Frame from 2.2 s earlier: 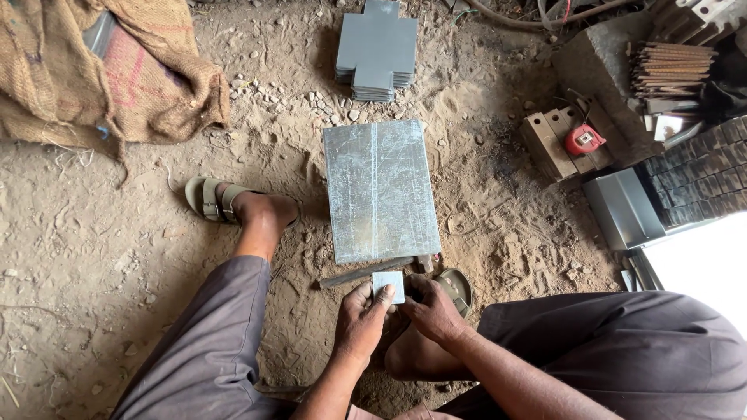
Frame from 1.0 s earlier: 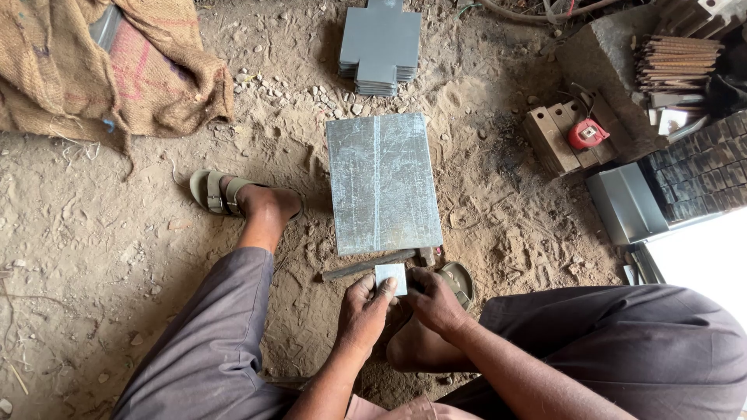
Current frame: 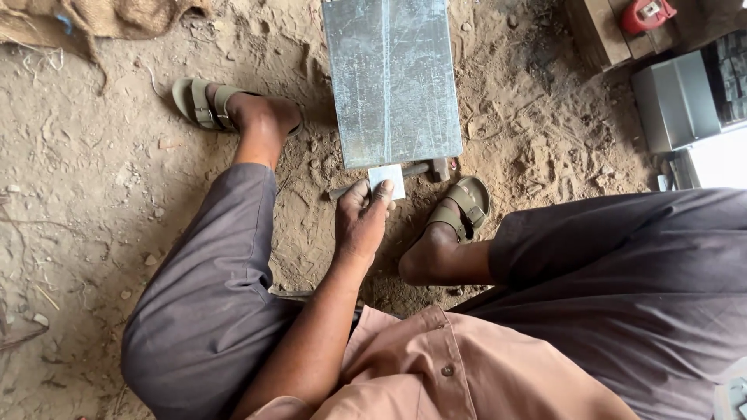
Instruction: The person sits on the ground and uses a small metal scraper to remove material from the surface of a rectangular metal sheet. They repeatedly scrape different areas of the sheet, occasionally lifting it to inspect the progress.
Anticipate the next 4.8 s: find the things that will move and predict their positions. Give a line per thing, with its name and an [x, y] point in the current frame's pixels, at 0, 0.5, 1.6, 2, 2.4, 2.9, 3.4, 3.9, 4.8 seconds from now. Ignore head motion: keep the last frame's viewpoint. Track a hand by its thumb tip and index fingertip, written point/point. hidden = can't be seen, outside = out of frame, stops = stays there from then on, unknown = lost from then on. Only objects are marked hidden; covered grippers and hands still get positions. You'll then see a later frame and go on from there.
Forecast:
small square metal plate: [386, 182] [428, 211] [384, 205] [392, 217] [375, 209] [368, 211] [372, 211] [373, 213] [330, 193]
round metal disc scraper: hidden hidden hidden hidden [440, 234] [424, 229] [427, 226] [427, 229] hidden
left hand: [389, 188]/[393, 188] [431, 212]/[435, 210] [386, 208]/[390, 209] [395, 219]/[399, 217] [373, 212]/[380, 215] [362, 214]/[373, 216] [368, 215]/[377, 215] [369, 216]/[380, 219] [323, 207]/[334, 201]
right hand: [709, 212]/[693, 204] [671, 185]/[658, 182] unknown

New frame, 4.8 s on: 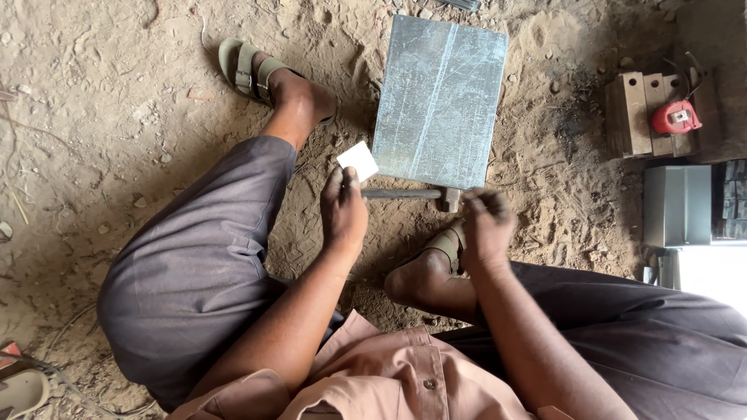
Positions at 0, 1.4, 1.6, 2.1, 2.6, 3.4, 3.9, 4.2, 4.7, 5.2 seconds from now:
small square metal plate: [357, 161] [361, 166] [368, 185] [391, 184] [389, 190] [384, 192] stops
rectangular galvanized metal sheet: [440, 102] [440, 102] [436, 129] [436, 133] [436, 122] stops
left hand: [348, 171]/[358, 170] [350, 172]/[363, 174] [357, 188]/[364, 190] [400, 200]/[375, 177] [374, 218]/[367, 186] [371, 210]/[370, 198] [371, 212]/[369, 199] [371, 212]/[369, 199] [382, 206]/[368, 186] [389, 184]/[379, 204]
right hand: [470, 194]/[472, 190] [486, 198]/[485, 188] [487, 205]/[488, 203] [425, 207]/[438, 183] [396, 208]/[398, 176] [395, 214]/[394, 182] [395, 216]/[393, 183] [395, 215]/[392, 183] [434, 190]/[424, 157] [407, 175]/[411, 156]

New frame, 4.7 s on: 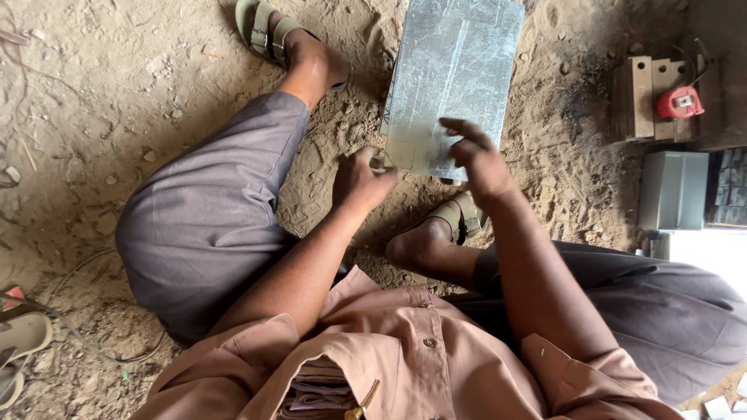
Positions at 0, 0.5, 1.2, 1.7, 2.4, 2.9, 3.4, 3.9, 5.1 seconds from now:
small square metal plate: [399, 153] [391, 151] [384, 142] [382, 141] [380, 135] [387, 140] [398, 157] [406, 162] [402, 136]
round metal disc scraper: hidden [430, 134] [389, 124] [387, 121] [403, 123] [414, 124] [426, 147] [479, 199] hidden
left hand: [392, 172]/[379, 152] [403, 149]/[389, 170] [397, 149]/[387, 166] [394, 146]/[384, 162] [392, 147]/[385, 165] [394, 147]/[374, 152] [400, 162]/[378, 161] [409, 159]/[371, 152] [325, 57]/[315, 55]
right hand: [451, 155]/[443, 122] [425, 138]/[430, 120] [396, 131]/[386, 117] [391, 130]/[378, 122] [380, 123]/[367, 118] [404, 124]/[408, 114] [420, 142]/[422, 136] [474, 199]/[471, 192] [553, 174]/[549, 170]

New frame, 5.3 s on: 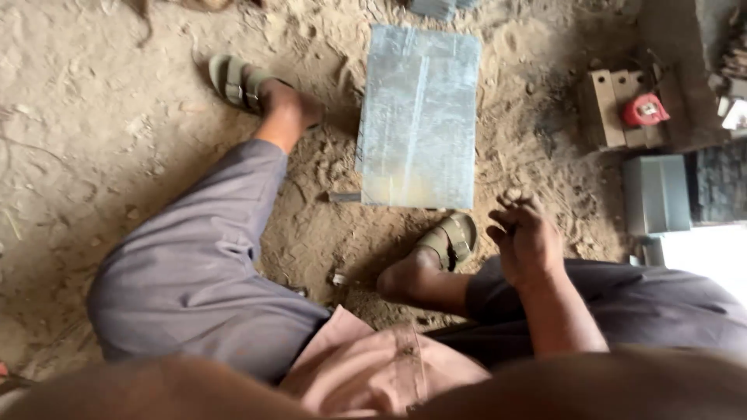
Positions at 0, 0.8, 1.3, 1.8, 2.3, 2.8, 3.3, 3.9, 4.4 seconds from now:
small square metal plate: [377, 190] [399, 207] [396, 207] [349, 183] [387, 204] [396, 197] [397, 193] [392, 191] [392, 190]
rectangular galvanized metal sheet: [420, 128] [442, 150] [443, 146] [461, 175] [447, 163] [456, 157] stops
left hand: [315, 111]/[307, 108] [409, 215]/[383, 202] [415, 208]/[376, 193] [337, 174]/[347, 175] [380, 198]/[384, 198] [387, 196]/[390, 198] [376, 206]/[373, 197] [379, 210]/[374, 208] [378, 209]/[373, 205]
right hand: [515, 211]/[514, 200] [440, 222]/[435, 234] [447, 211]/[442, 221] [522, 194]/[521, 203] [507, 169]/[509, 174] [403, 223]/[407, 174] [404, 214]/[410, 177] stops

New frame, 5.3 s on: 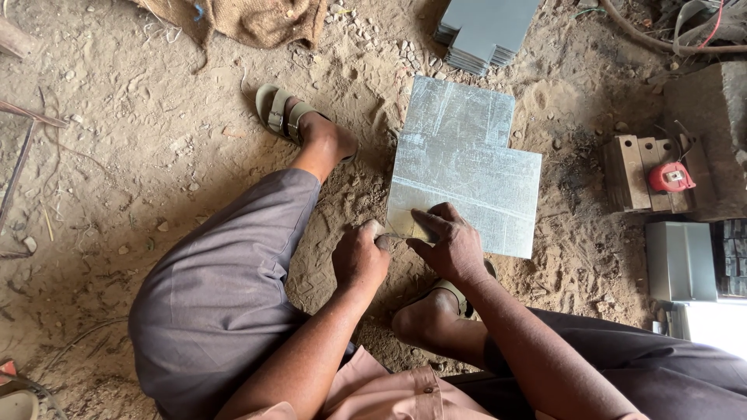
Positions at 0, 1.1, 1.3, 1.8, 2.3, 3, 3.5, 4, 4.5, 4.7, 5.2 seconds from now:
small square metal plate: [399, 223] [396, 224] [397, 222] [391, 224] [390, 223] [387, 228] [394, 232] [389, 228] [374, 215] [404, 234] [409, 234]
rectangular galvanized metal sheet: [463, 195] [463, 195] [463, 195] [463, 195] [463, 195] [463, 195] [463, 195] [459, 195] [473, 201] [462, 190] [450, 179]
round metal disc scraper: hidden [430, 196] [408, 195] hidden hidden [419, 233] [415, 250] hidden hidden hidden hidden
left hand: [385, 239]/[381, 237] [398, 216]/[391, 243] [399, 218]/[388, 240] [400, 220]/[383, 241] [393, 221]/[386, 242] [394, 220]/[381, 236] [398, 222]/[377, 230] [401, 233]/[388, 239] [368, 215]/[376, 218] [398, 232]/[401, 237] [401, 236]/[403, 243]
right hand: [408, 244]/[415, 212] [423, 201]/[424, 198] [401, 203]/[398, 194] [380, 204]/[367, 198] [388, 206]/[373, 200] [416, 238]/[420, 227] [413, 252]/[411, 245] [455, 242]/[450, 254] [504, 227]/[519, 245] [507, 197]/[517, 205] [415, 254]/[418, 218]

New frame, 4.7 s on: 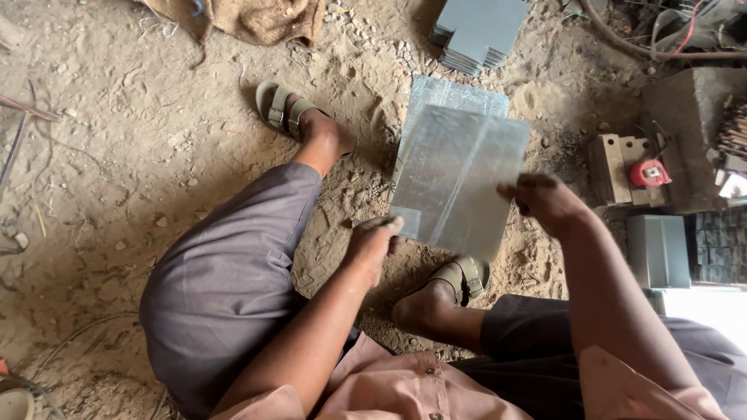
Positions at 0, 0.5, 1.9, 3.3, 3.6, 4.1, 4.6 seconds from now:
small square metal plate: [405, 223] [410, 222] [407, 215] [393, 219] stops
rectangular galvanized metal sheet: [460, 181] [449, 169] [444, 162] stops
left hand: [399, 221]/[402, 225] [402, 224]/[404, 231] [392, 233]/[389, 228] [401, 215]/[392, 236] [399, 215]/[392, 237] [399, 216]/[385, 228] [396, 219]/[372, 226]
right hand: [505, 187]/[515, 195] [416, 242]/[419, 207] [416, 235]/[419, 205] [384, 198]/[369, 194] [393, 199]/[377, 192] [380, 199]/[369, 195] [409, 202]/[415, 191]

